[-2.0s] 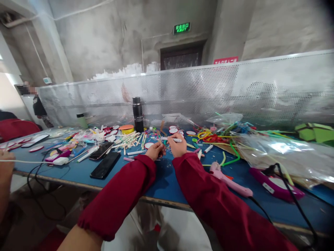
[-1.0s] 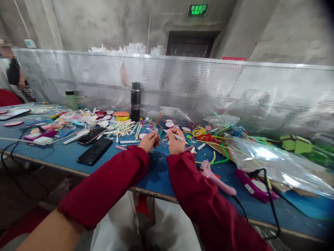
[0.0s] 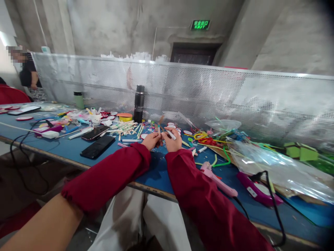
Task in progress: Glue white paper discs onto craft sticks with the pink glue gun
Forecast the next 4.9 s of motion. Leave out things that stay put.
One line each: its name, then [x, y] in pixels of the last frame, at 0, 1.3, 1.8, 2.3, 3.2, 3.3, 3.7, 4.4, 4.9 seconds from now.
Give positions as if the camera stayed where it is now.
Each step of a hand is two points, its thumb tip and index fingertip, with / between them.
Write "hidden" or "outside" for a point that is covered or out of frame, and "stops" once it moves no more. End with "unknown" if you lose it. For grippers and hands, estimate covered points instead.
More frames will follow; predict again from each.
right hand: [163, 133]/[165, 129] [163, 133]/[168, 129] [172, 129]/[170, 128] [170, 130]/[170, 133] stops

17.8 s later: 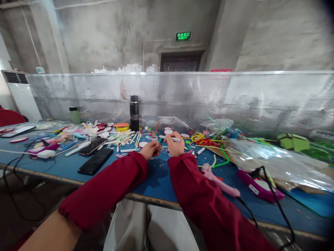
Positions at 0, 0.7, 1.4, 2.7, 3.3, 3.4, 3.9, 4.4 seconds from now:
right hand: [167, 135]/[168, 138] [166, 135]/[167, 140] [166, 136]/[166, 139] [167, 136]/[167, 139] [167, 137]/[167, 140] [167, 136]/[167, 139] [174, 130]/[173, 133] [178, 128]/[176, 138]

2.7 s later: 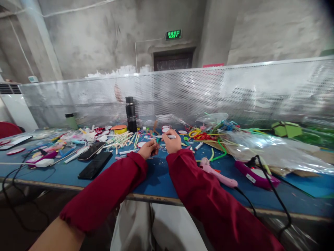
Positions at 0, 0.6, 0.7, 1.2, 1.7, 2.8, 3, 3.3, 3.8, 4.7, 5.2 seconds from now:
right hand: [163, 135]/[164, 138] [164, 135]/[164, 138] [164, 135]/[164, 138] [170, 128]/[169, 131] [174, 126]/[172, 135] [164, 134]/[165, 136] stops

